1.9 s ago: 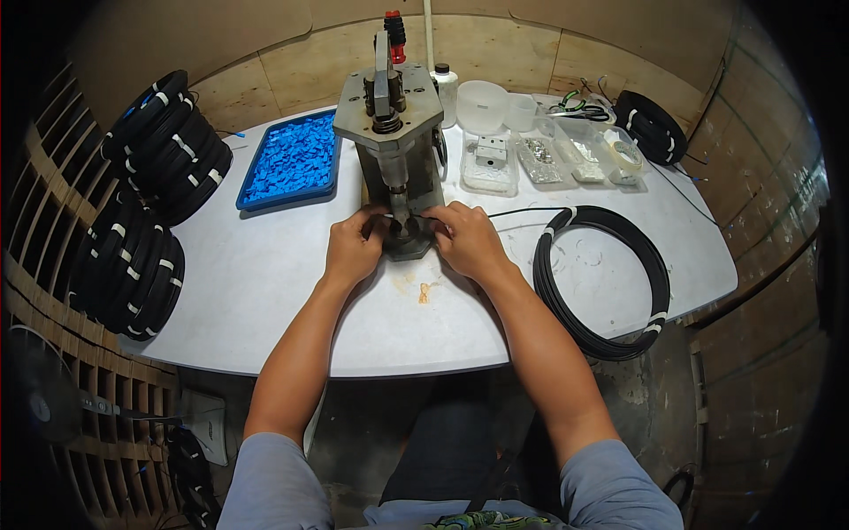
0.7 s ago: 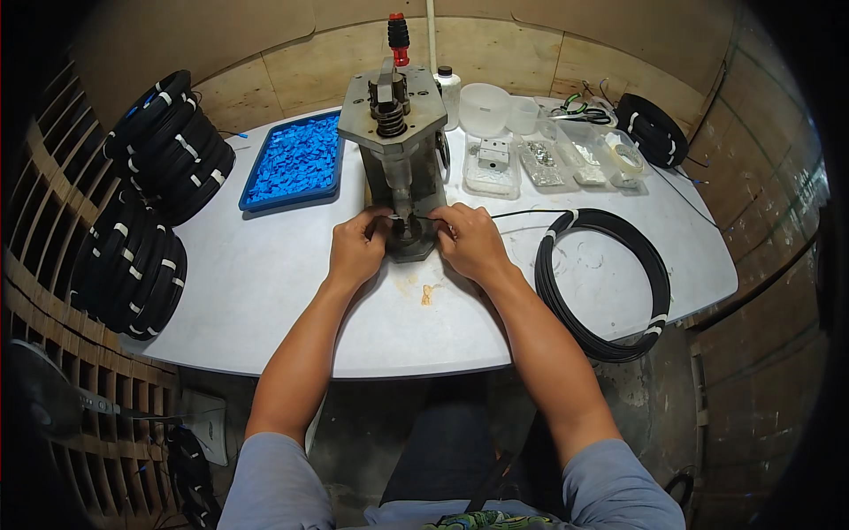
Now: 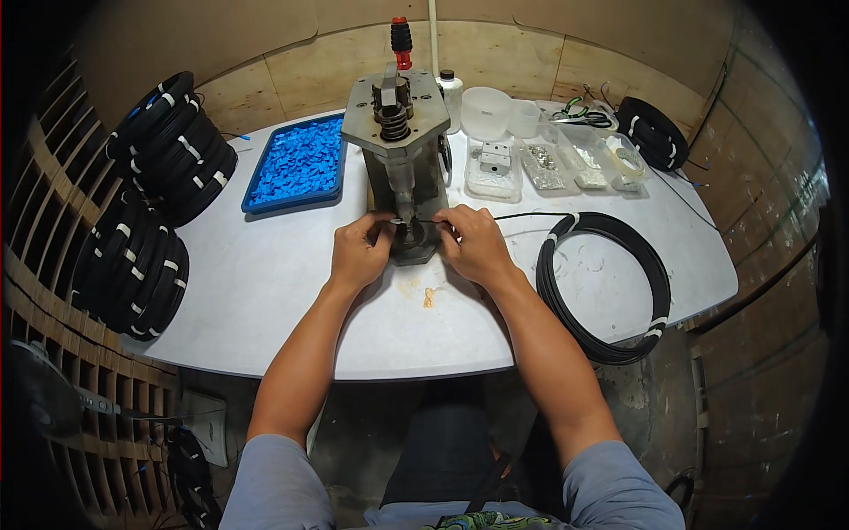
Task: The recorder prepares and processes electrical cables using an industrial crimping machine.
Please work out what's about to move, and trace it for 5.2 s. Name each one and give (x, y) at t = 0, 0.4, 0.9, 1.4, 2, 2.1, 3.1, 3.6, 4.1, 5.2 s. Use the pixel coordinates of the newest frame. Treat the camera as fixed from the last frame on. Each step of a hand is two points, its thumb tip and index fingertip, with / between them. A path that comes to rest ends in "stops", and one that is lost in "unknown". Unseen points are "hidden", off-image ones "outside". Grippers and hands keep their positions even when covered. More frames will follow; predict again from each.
left hand: (389, 226)/(390, 217) (389, 236)/(391, 228) (394, 239)/(394, 233) (395, 238)/(394, 232) (393, 234)/(393, 228) (393, 236)/(392, 228) (392, 238)/(393, 230) stops

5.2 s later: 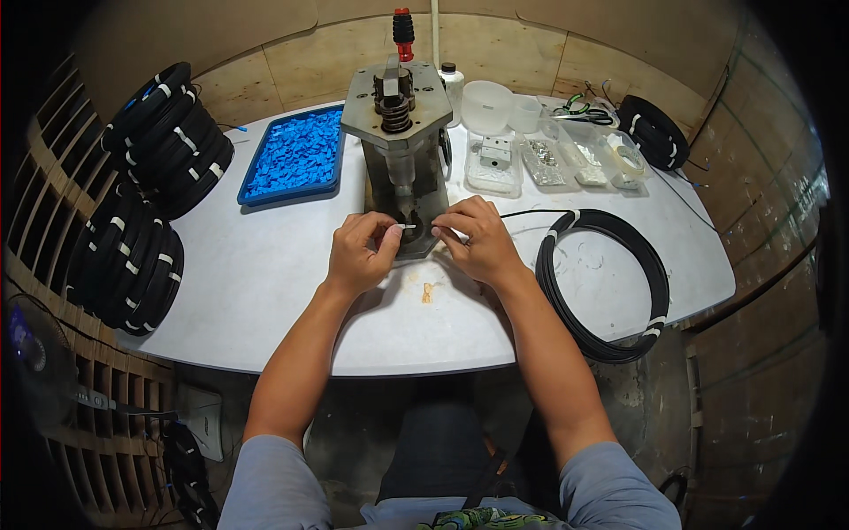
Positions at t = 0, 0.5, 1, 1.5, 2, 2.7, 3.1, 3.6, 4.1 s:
right hand: (438, 232)/(440, 225) (439, 234)/(442, 234) (444, 239)/(447, 243) (443, 241)/(446, 244) (443, 241)/(444, 243) (439, 241)/(443, 238) stops

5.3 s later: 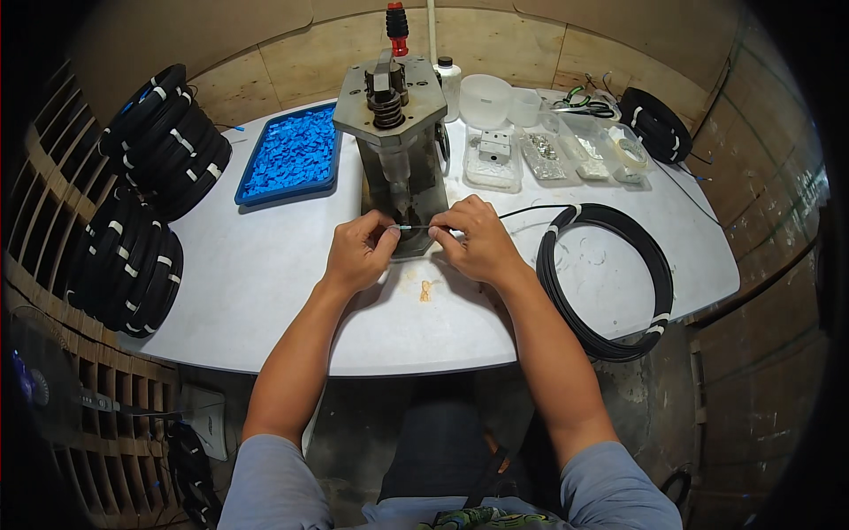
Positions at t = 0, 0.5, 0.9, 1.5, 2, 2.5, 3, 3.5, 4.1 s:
coiled black cable with white connector: (604, 281) (603, 281) (604, 281) (609, 282) (617, 283) (625, 279) (626, 257) stops
left hand: (395, 231)/(390, 232) (394, 229)/(389, 231) (395, 229)/(390, 231) (398, 238)/(392, 228) (418, 247)/(410, 254) (562, 150)/(558, 142) (551, 110)/(547, 117) (547, 113)/(546, 125) (549, 119)/(546, 131)
right hand: (437, 235)/(436, 227) (435, 233)/(436, 227) (436, 234)/(437, 228) (449, 217)/(448, 211) (576, 167)/(568, 159) (577, 133)/(568, 127) (549, 118)/(543, 125) (545, 137)/(536, 142) (550, 140)/(539, 153)

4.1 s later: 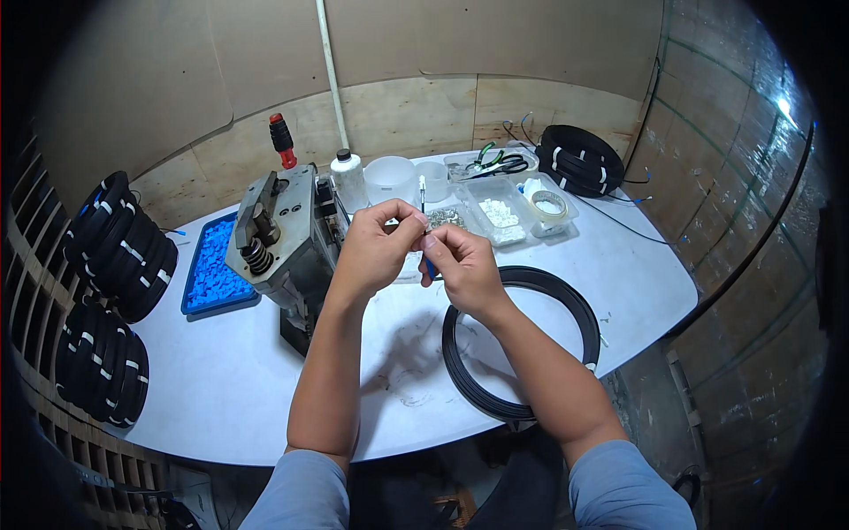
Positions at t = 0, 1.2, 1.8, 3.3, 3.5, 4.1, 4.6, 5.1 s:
right hand: (424, 240)/(417, 253) (424, 239)/(416, 254) (421, 241)/(417, 243) (422, 243)/(421, 242) (422, 242)/(422, 244) (420, 244)/(426, 249) (423, 243)/(424, 250) (420, 248)/(412, 237)

